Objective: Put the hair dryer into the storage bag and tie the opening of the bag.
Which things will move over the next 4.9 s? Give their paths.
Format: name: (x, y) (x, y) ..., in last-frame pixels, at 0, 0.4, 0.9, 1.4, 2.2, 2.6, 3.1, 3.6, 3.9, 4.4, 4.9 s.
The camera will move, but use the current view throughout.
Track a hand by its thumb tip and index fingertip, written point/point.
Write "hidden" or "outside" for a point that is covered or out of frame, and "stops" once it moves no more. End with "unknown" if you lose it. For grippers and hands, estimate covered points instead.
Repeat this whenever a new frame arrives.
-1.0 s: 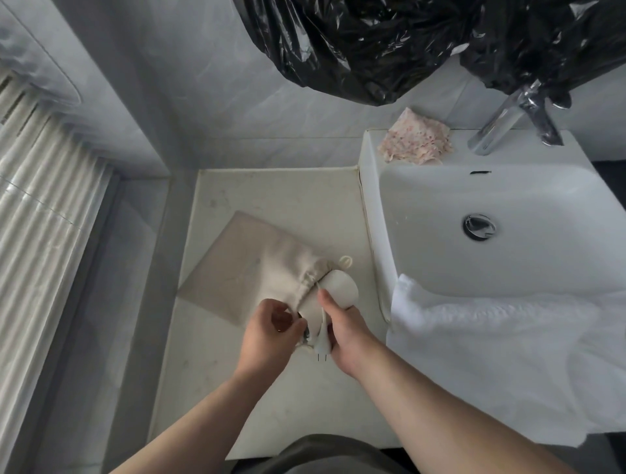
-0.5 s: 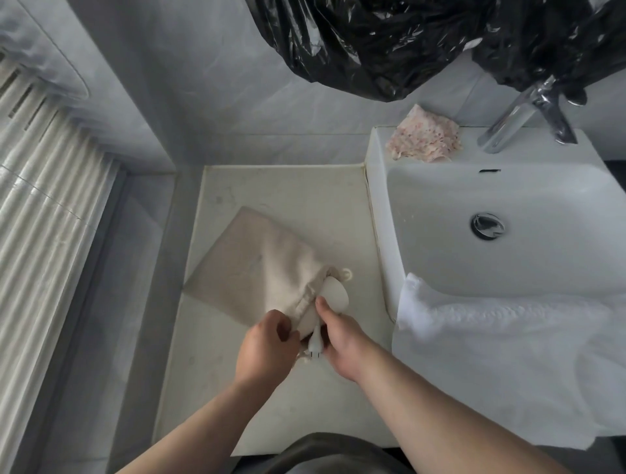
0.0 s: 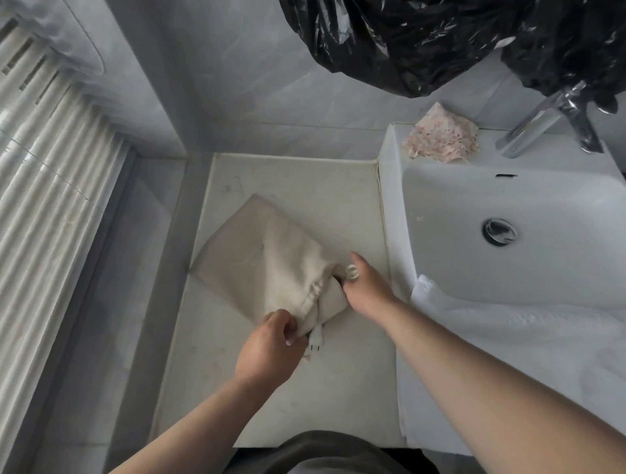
beige drawstring storage bag: (269, 266) (282, 259) (296, 261) (299, 268) (307, 274) (304, 277) (306, 280) (305, 279) (303, 278) (309, 279) (310, 278)
white hair dryer: (318, 318) (313, 324) (304, 331) hidden hidden hidden hidden hidden hidden hidden hidden
left hand: (298, 334)/(289, 333) (296, 325)/(280, 325) (283, 333)/(272, 330) (275, 316)/(266, 325) (299, 314)/(284, 329) (301, 309)/(296, 325) (297, 316)/(291, 333) (278, 335)/(282, 345) (282, 282)/(287, 302) (285, 310)/(281, 319) (250, 337)/(248, 354)
right hand: (346, 277)/(347, 259) (358, 304)/(349, 293) (331, 327)/(341, 290) (361, 320)/(361, 319) (334, 311)/(345, 335) (327, 305)/(332, 317) (323, 321)/(328, 334) (339, 308)/(339, 320) (330, 275)/(336, 296) (334, 300)/(334, 319) (375, 340)/(376, 358)

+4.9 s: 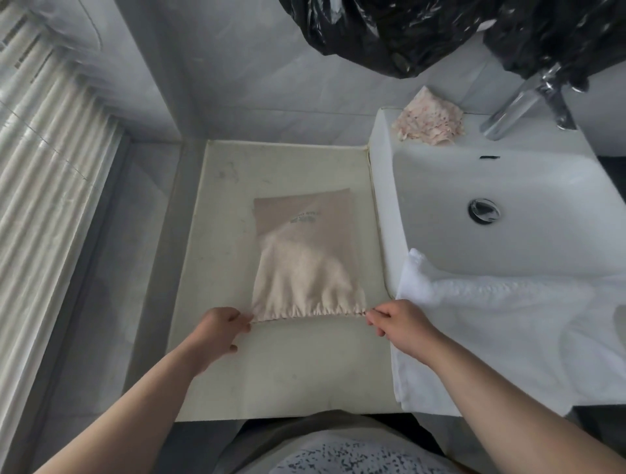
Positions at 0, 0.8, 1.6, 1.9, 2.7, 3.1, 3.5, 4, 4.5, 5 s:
beige drawstring storage bag: (306, 256) (309, 262) (308, 255) (302, 255) (302, 266) (308, 267) (299, 253) (419, 284) outside outside
left hand: (249, 314)/(248, 330) (272, 310)/(259, 334) (293, 293)/(269, 263) (308, 312)/(301, 309) (274, 241)/(264, 253) (280, 244)/(283, 248) (262, 232)/(267, 232) (383, 238)/(372, 235) outside/(625, 337) outside
right hand: (369, 313)/(371, 329) (350, 312)/(351, 337) (341, 309)/(350, 290) (328, 272)/(342, 254) (349, 273)/(353, 279) (340, 273)/(335, 269) (344, 253)/(337, 244) (485, 300)/(470, 280) outside outside

